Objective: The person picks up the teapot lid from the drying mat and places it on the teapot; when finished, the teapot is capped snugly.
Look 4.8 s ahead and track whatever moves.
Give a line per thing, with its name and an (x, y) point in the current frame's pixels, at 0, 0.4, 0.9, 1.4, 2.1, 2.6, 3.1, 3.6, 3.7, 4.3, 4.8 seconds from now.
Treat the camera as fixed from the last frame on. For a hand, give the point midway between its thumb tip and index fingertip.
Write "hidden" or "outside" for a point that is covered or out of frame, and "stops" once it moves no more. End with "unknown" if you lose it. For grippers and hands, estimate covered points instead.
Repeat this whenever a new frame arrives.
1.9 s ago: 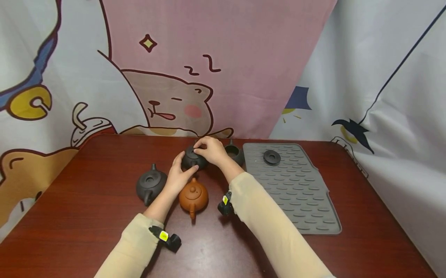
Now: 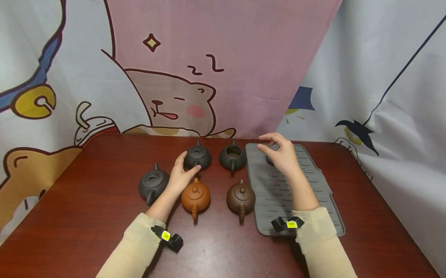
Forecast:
dark round teapot lid: (274, 158) (274, 158) (274, 158) (274, 158) (274, 158) (274, 158) (274, 154) (271, 150) (268, 150) (251, 146) (242, 147)
left hand: (198, 158) (198, 156) (206, 147) (231, 147) (238, 151) (234, 155) stops
right hand: (263, 142) (276, 142) (285, 147) (284, 152) (282, 155) (282, 155) (281, 152) (277, 148) (274, 147) (258, 144) (247, 144)

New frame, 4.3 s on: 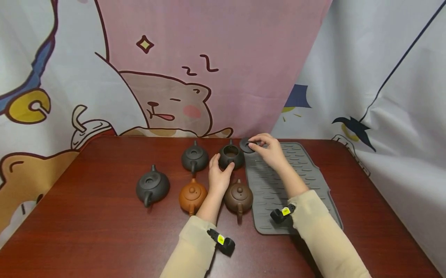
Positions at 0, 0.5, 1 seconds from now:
dark round teapot lid: (247, 145) (238, 146) (232, 149)
right hand: (254, 143) (244, 144) (237, 145)

